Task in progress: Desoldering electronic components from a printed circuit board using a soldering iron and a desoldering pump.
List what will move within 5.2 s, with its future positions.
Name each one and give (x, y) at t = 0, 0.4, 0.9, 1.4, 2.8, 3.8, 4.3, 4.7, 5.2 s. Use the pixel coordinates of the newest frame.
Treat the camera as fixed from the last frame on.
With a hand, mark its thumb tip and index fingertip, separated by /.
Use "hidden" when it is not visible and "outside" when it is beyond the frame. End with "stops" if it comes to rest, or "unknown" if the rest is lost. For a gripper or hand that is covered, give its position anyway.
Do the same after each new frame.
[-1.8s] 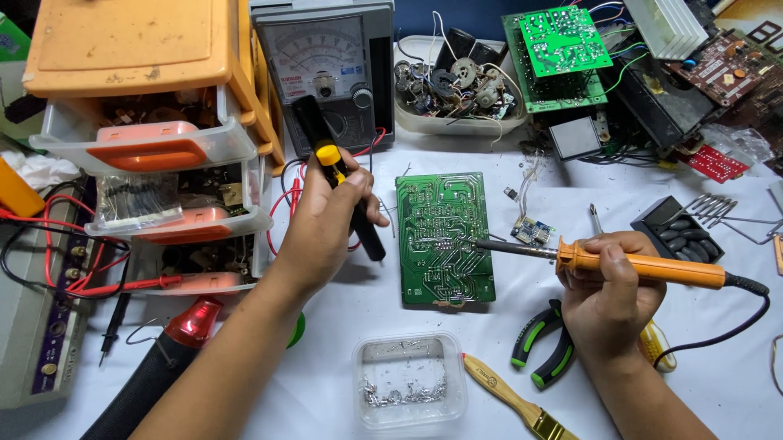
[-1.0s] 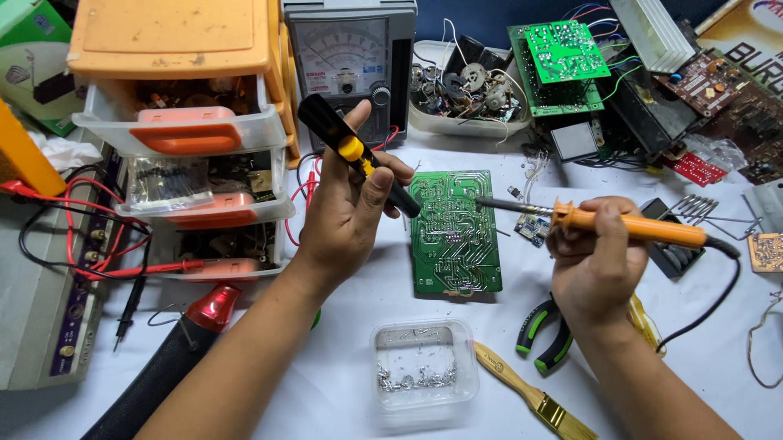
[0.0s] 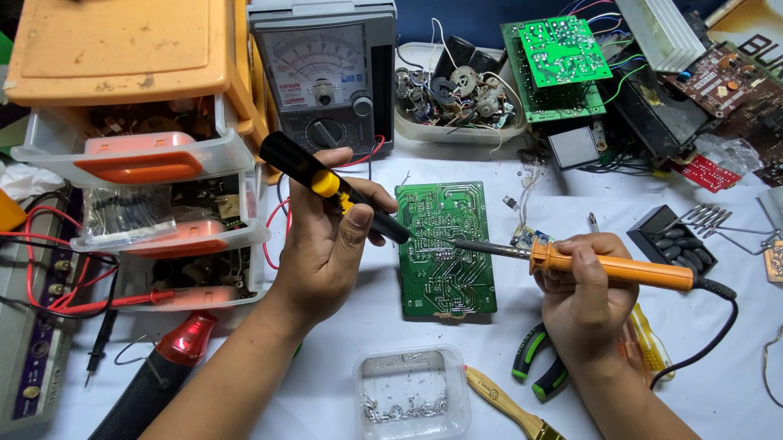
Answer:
orange soldering iron: (587, 263) (553, 266) (541, 268) (541, 269) (542, 268) (550, 265) (548, 265) (553, 265) (539, 269)
black and yellow desoldering pump: (340, 196) (336, 191) (323, 185) (325, 185) (326, 186) (329, 188) (329, 192) (333, 193) (326, 191)
left hand: (362, 210)/(351, 163) (358, 205)/(348, 160) (349, 195)/(337, 153) (350, 196)/(337, 154) (349, 195)/(337, 153) (351, 199)/(343, 170) (352, 202)/(343, 176) (355, 205)/(351, 168) (346, 204)/(335, 152)
right hand: (580, 252)/(568, 255) (547, 253)/(537, 258) (536, 257)/(524, 261) (537, 256)/(524, 262) (538, 254)/(524, 258) (544, 252)/(531, 258) (544, 252)/(531, 256) (554, 253)/(537, 255) (538, 259)/(520, 257)

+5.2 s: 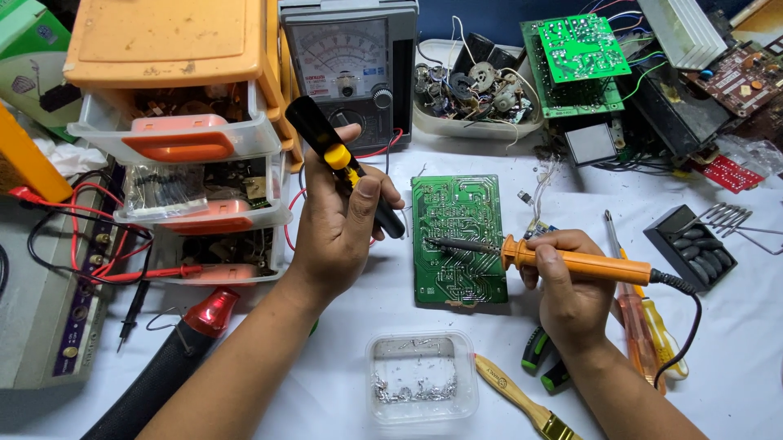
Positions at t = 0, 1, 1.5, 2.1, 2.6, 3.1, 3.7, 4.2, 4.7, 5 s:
orange soldering iron: (551, 259) (552, 259) (551, 260) (567, 259) (568, 258) (568, 258) (557, 261) stops
black and yellow desoldering pump: (347, 171) (358, 177) (372, 186) (350, 172) (370, 228) (451, 275) (348, 166) (361, 172) (367, 179) (376, 185)
left hand: (365, 184)/(357, 135) (378, 186)/(375, 159) (393, 196)/(392, 176) (371, 181)/(369, 163) (255, 223)/(405, 285) (452, 267)/(467, 313) (358, 161)/(372, 160) (386, 181)/(381, 167) (396, 188)/(387, 174) (403, 195)/(402, 193)
right hand: (550, 249)/(532, 247) (551, 248)/(531, 247) (550, 247)/(530, 246) (561, 246)/(547, 252) (564, 245)/(549, 248) (562, 246)/(549, 249) (551, 249)/(538, 251) stops

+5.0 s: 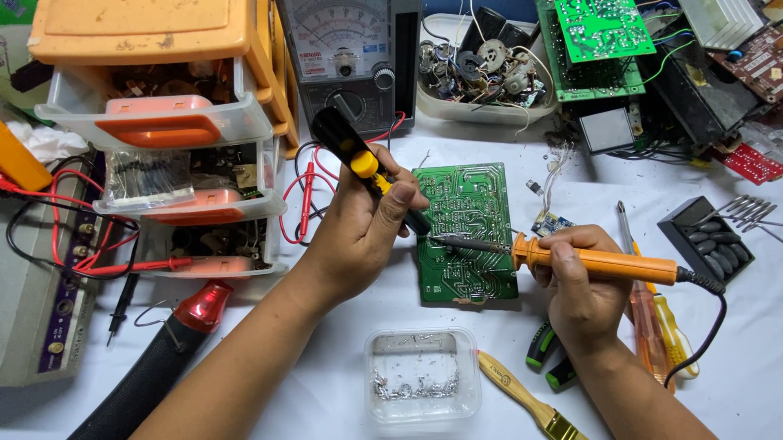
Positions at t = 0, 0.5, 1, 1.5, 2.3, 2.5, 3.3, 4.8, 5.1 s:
orange soldering iron: (568, 258) (574, 258) (603, 253) (588, 256) (586, 258) (585, 257) (569, 261) (598, 256) (605, 254)
black and yellow desoldering pump: (376, 176) (377, 177) (308, 152) (368, 197) (419, 344) (405, 295) (370, 176) (343, 168) (296, 154)
left hand: (405, 187)/(404, 184) (405, 187)/(406, 180) (328, 157)/(333, 129) (401, 207)/(404, 196) (312, 337)/(429, 388) (389, 280)/(422, 338) (387, 181)/(399, 175) (369, 167)/(365, 164) (308, 151)/(308, 134)
right hand: (561, 246)/(548, 247) (564, 246)/(549, 249) (598, 242)/(582, 247) (583, 244)/(565, 250) (579, 244)/(563, 250) (580, 244)/(562, 252) (563, 250)/(549, 253) (592, 245)/(576, 248) (602, 241)/(584, 247)

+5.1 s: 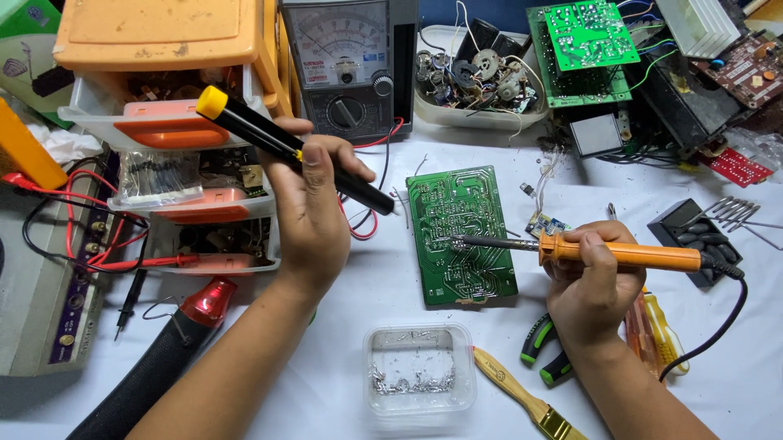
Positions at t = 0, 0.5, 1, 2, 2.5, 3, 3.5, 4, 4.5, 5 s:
orange soldering iron: (592, 252) (594, 252) (591, 253) (696, 234) (752, 125) (604, 172) (567, 171) (569, 174) (553, 179) (547, 180)
black and yellow desoldering pump: (300, 154) (311, 248) (330, 423) (321, 87) (335, 108) (347, 107) (343, 114) (375, 127) (348, 112) (340, 109)
left hand: (311, 151)/(311, 136) (141, 252)/(343, 297) outside (345, 77)/(338, 67) (346, 104)/(353, 97) (372, 117)/(362, 94) (367, 123)/(360, 98) (398, 142)/(383, 113) (369, 121)/(364, 92) (363, 119)/(356, 88)
right hand: (589, 239)/(573, 245) (590, 239)/(577, 245) (590, 238)/(575, 246) (693, 223)/(678, 224) (752, 106)/(735, 116) (605, 156)/(590, 164) (566, 154)/(546, 165) (569, 157)/(554, 166) (552, 161)/(538, 172) (544, 165)/(529, 176)

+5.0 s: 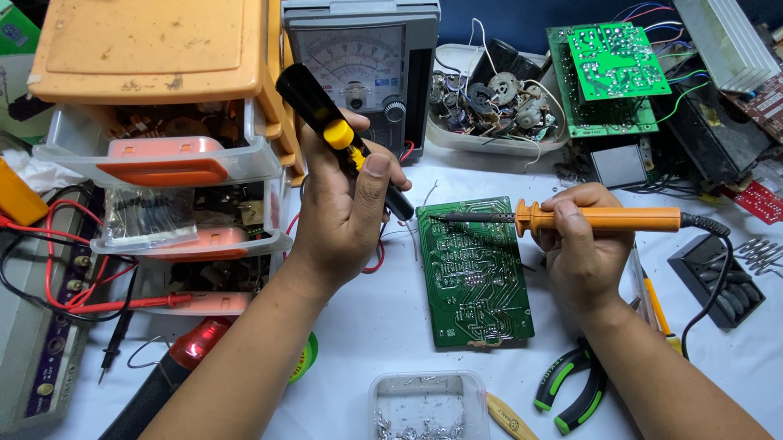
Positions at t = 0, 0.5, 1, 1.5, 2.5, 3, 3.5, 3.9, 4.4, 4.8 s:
black and yellow desoldering pump: (349, 148) (354, 149) (375, 156) stops
left hand: (375, 160)/(366, 124) (378, 162)/(372, 128) (397, 168)/(388, 141) (399, 168)/(389, 139) (399, 167)/(389, 146) stops

